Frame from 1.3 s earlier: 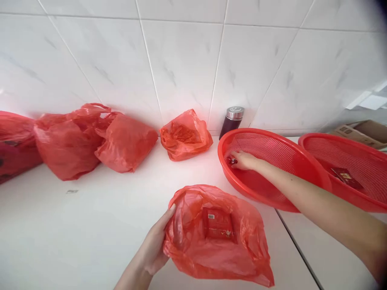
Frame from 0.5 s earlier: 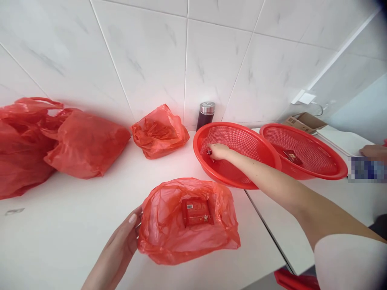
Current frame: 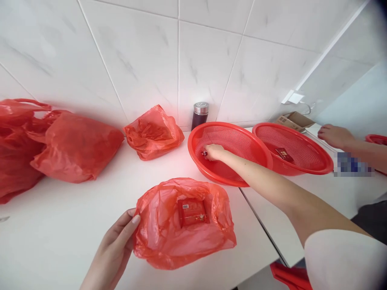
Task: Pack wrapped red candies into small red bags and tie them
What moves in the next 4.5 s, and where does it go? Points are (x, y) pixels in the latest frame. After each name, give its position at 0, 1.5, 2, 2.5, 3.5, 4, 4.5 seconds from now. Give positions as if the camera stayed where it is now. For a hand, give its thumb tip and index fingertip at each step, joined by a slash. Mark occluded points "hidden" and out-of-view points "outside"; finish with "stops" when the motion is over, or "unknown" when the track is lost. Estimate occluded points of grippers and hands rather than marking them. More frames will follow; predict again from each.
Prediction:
small red plastic bag: (184, 222) (138, 231) (153, 227) (127, 232) (129, 211) (146, 221) (145, 197)
right hand: (204, 155)/(205, 152) (239, 185)/(230, 182) (253, 153)/(237, 168) (244, 142)/(222, 161) (144, 166)/(133, 159) (138, 178)/(137, 186) (171, 158)/(175, 166)

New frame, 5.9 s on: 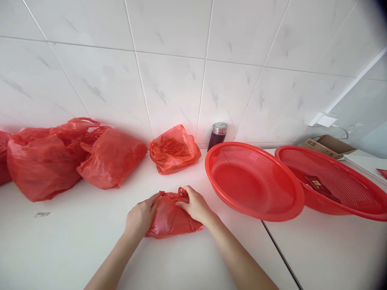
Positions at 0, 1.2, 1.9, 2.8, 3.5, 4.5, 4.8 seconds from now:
small red plastic bag: (171, 216) (173, 223) (156, 225) (117, 226) outside hidden hidden
small red plastic bag: hidden hidden hidden hidden hidden (156, 155) (147, 187)
left hand: (156, 202)/(162, 195) (162, 205)/(171, 197) (123, 206)/(119, 222) (108, 217)/(108, 219) (97, 179)/(95, 176) (145, 129)/(147, 134) unknown
right hand: (178, 204)/(182, 198) (182, 206)/(182, 192) (189, 201)/(181, 198) (186, 198)/(186, 193) (182, 201)/(179, 199) (164, 184)/(162, 169) (171, 175)/(163, 172)

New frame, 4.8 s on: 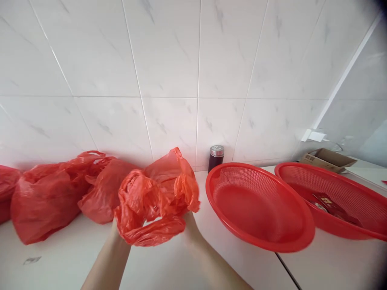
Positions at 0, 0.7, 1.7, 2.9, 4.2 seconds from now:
small red plastic bag: (148, 217) outside outside (164, 282) (174, 283)
crumpled red plastic bag: (159, 171) (146, 177) (156, 173) stops
right hand: (172, 203)/(164, 200) (180, 277)/(176, 261) (217, 226)/(217, 226) unknown

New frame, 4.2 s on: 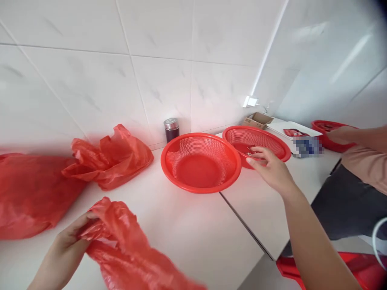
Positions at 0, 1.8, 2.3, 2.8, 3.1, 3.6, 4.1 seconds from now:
small red plastic bag: (133, 251) hidden hidden (168, 266) (158, 249) (135, 262) (169, 280)
red plastic colander basket: (201, 163) (182, 181) (175, 174) stops
wrapped red candies: hidden (188, 173) (186, 169) (183, 159) (151, 242) (161, 233) (161, 233)
right hand: (247, 164)/(250, 154) (211, 183)/(210, 167) (191, 178)/(180, 169) (181, 160)/(179, 158) (150, 250)/(145, 254) (186, 258)/(167, 223) (208, 250)/(223, 251)

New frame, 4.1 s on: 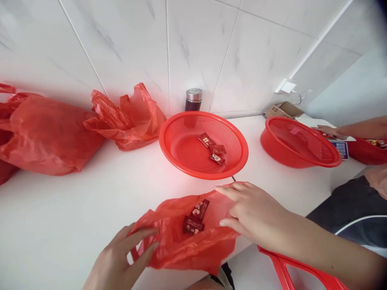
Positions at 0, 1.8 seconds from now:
small red plastic bag: (184, 234) (162, 220)
wrapped red candies: (217, 154) (178, 208)
left hand: (156, 240)/(155, 232) (154, 221)/(140, 187)
right hand: (223, 219)/(236, 223) (181, 211)/(170, 204)

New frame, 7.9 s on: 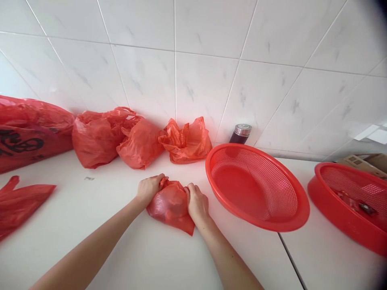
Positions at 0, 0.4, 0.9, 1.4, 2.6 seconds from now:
small red plastic bag: (171, 206) (173, 210) (172, 211) (172, 209) (150, 217)
left hand: (165, 180)/(163, 185) (163, 178)/(156, 190) (168, 179)/(163, 190) (170, 181)/(165, 187) (145, 171)/(140, 182)
right hand: (188, 188)/(187, 193) (198, 185)/(196, 191) (189, 196)/(191, 198) (190, 197)/(187, 199) (173, 247)/(179, 258)

